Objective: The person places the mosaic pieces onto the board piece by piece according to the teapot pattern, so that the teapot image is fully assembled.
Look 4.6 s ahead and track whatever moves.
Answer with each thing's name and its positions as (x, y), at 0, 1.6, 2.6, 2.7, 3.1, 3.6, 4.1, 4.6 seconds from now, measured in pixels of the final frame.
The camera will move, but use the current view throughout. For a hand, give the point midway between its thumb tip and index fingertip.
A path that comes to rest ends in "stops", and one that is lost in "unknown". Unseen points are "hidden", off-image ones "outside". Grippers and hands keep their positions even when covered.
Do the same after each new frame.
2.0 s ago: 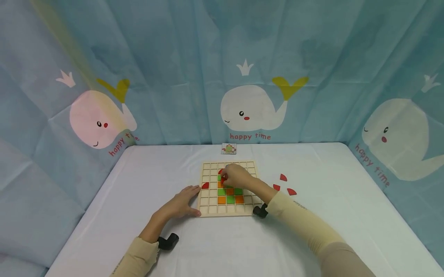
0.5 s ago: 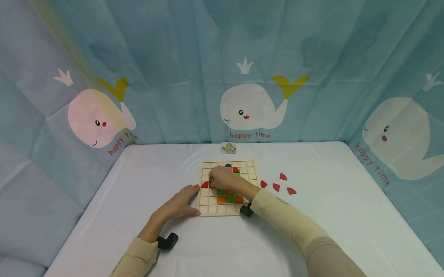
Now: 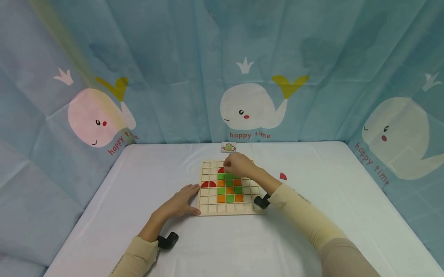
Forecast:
red quarter-circle mosaic piece: (283, 176) (281, 174) (278, 174) (278, 174) (276, 174) (271, 172) (255, 171) (232, 174)
right hand: (219, 170) (279, 179) (278, 180) (277, 181) (274, 179) (267, 175) (250, 174) (227, 178)

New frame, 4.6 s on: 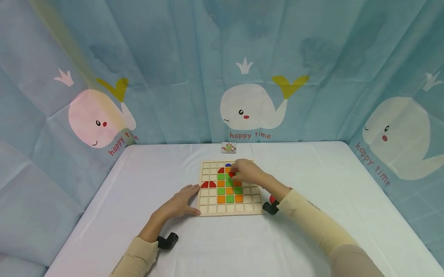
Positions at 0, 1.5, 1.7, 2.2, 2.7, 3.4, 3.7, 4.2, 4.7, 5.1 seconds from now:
red quarter-circle mosaic piece: (232, 175) (211, 190) stops
right hand: (226, 178) (207, 194) (208, 191) (232, 180) (257, 185) (263, 187) (261, 186) (263, 186) (262, 185) (256, 182)

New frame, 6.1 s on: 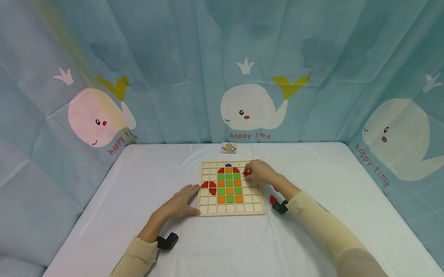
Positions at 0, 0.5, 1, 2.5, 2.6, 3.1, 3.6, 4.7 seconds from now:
right hand: (241, 177) (239, 178) (242, 176) (271, 190) stops

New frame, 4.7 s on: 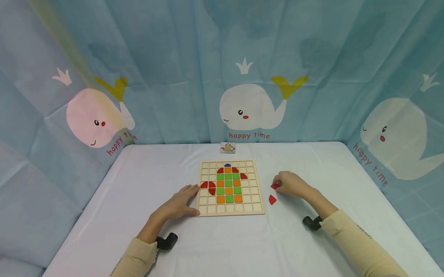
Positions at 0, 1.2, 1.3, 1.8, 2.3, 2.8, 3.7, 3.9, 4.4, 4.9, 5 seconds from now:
red quarter-circle mosaic piece: (275, 185) (269, 181) (266, 180) (255, 180) (252, 182) stops
right hand: (271, 190) (265, 185) (262, 184) (251, 183) (247, 184) (247, 185) (278, 187) (283, 193) stops

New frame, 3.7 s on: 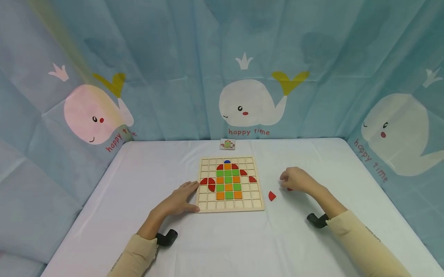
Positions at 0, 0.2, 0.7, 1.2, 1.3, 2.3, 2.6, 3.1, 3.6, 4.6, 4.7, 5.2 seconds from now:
red quarter-circle mosaic piece: (289, 189) (288, 186) (288, 185) (287, 185) (287, 185) (286, 188) (286, 189) (279, 185) (260, 184) (253, 186) stops
right hand: (277, 184) (283, 189) (284, 190) (284, 191) (285, 191) (283, 193) (282, 193) (274, 190) (254, 188) (249, 189) (252, 189) (269, 199)

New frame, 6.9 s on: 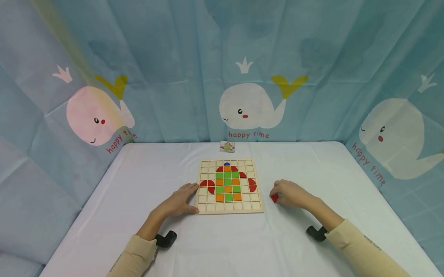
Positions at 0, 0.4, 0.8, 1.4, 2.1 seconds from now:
red quarter-circle mosaic piece: (275, 198) (273, 197) (261, 194) (247, 193) hidden
right hand: (271, 202) (269, 201) (256, 199) (242, 198) unknown

